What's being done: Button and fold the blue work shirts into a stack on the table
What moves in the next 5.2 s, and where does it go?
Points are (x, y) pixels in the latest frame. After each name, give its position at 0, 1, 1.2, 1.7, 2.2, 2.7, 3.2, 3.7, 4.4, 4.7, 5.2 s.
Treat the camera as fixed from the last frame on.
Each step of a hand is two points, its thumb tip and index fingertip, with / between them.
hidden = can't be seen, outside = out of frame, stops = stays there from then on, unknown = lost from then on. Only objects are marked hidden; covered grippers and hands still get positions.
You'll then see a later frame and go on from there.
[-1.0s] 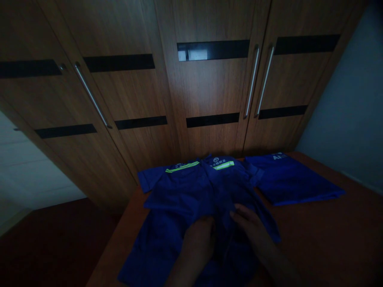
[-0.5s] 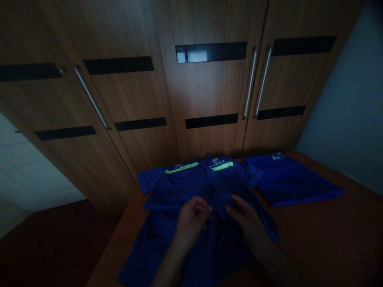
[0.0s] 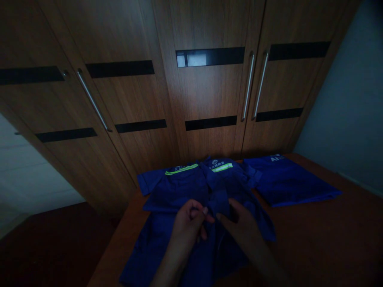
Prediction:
left hand: (209, 207)/(203, 211) (207, 224)/(213, 221) (205, 225)/(212, 219) (205, 228)/(211, 225) (207, 224)/(209, 225) (208, 223)/(205, 226) (209, 221)/(206, 226) (208, 227)/(208, 230) (220, 234)/(226, 240) (213, 240)/(218, 239) (211, 226)/(219, 231)
right hand: (219, 213)/(217, 206) (216, 222)/(212, 219) (217, 224)/(212, 219) (215, 227)/(209, 217) (216, 224)/(207, 223) (213, 224)/(203, 220) (213, 219)/(211, 218) (214, 218)/(211, 219) (219, 203)/(221, 211) (223, 185)/(222, 186) (211, 194)/(210, 197)

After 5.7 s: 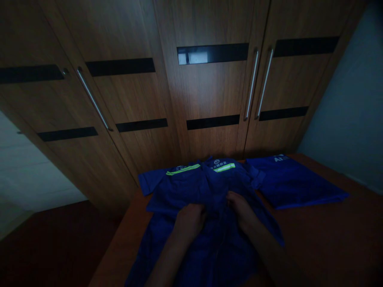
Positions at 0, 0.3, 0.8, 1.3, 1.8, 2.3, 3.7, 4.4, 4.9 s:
left hand: (205, 215)/(204, 217) (209, 206)/(210, 204) (201, 184)/(199, 187) (201, 183)/(199, 186) (203, 184)/(200, 187) (208, 189)/(206, 189) (208, 192)/(208, 194) (211, 194)/(210, 194) (215, 206)/(214, 205)
right hand: (225, 197)/(223, 202) (226, 194)/(223, 195) (224, 189)/(223, 183) (218, 188)/(214, 179) (221, 186)/(215, 181) (212, 197)/(210, 188) (210, 201)/(208, 186) (214, 193)/(214, 196) (214, 184)/(215, 184)

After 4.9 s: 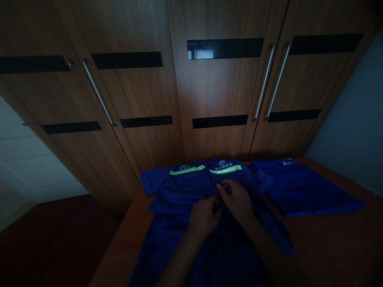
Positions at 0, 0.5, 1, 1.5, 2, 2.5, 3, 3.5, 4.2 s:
left hand: (220, 209)/(219, 208) (207, 189)/(209, 188) (208, 185)/(209, 183) (207, 186)/(210, 185) (203, 177)/(202, 177) (211, 177)/(208, 176) (214, 179)/(212, 179) stops
right hand: (219, 186)/(220, 186) (223, 181)/(221, 179) (224, 179)/(222, 176) (223, 182)/(224, 182) (226, 176)/(224, 177) (224, 175)/(219, 174) (217, 181)/(215, 174) stops

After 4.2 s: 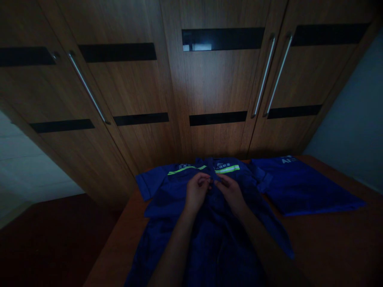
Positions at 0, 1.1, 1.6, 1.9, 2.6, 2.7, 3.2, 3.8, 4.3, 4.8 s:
left hand: (211, 180)/(210, 179) (207, 184)/(206, 180) (210, 186)/(212, 183) (212, 186)/(213, 182) (202, 183)/(208, 177) (201, 181)/(206, 177) (207, 190)/(209, 190) (211, 191)/(212, 189) (212, 188)/(215, 188) (206, 177)/(206, 179)
right hand: (214, 181)/(212, 175) (213, 184)/(209, 181) (214, 183)/(213, 183) (215, 181)/(215, 184) (214, 187)/(216, 193) (212, 195)/(215, 200) (213, 194)/(217, 204) (220, 184)/(216, 184) (220, 181)/(220, 180) (219, 179)/(217, 174)

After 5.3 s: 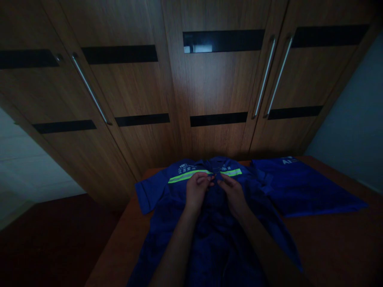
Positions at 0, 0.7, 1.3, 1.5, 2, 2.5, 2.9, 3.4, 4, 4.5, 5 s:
left hand: (212, 177)/(208, 176) (212, 179)/(209, 177) (208, 177)/(206, 176) (209, 179)/(207, 177) (210, 181)/(209, 179) (211, 180)/(211, 179) (211, 183)/(213, 180) (208, 183)/(208, 181) (211, 185)/(211, 183) (213, 185)/(214, 184) (211, 183)/(211, 181)
right hand: (217, 181)/(216, 175) (215, 181)/(215, 175) (214, 183)/(213, 178) (214, 183)/(213, 177) (216, 184)/(214, 179) (215, 184)/(214, 179) (212, 189)/(212, 178) (210, 193)/(208, 180) (216, 185)/(213, 186) (216, 185)/(212, 182) (216, 184)/(212, 182)

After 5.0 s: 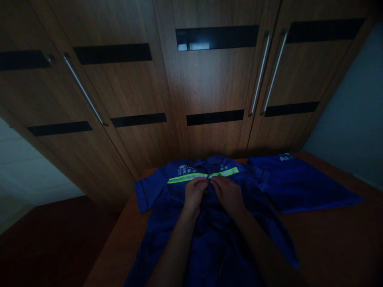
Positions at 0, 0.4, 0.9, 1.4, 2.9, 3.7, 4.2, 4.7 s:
left hand: (208, 182)/(208, 180) (208, 182)/(207, 178) (209, 185)/(212, 183) (214, 194)/(217, 193) (200, 159)/(201, 164) (166, 194)/(165, 196) (163, 197)/(164, 198) (154, 197)/(155, 194)
right hand: (213, 182)/(209, 181) (214, 181)/(210, 180) (215, 179)/(215, 184) (222, 183)/(221, 178) (221, 178)/(220, 177) (258, 181)/(258, 176) (258, 178)/(264, 185) (284, 156)/(271, 165)

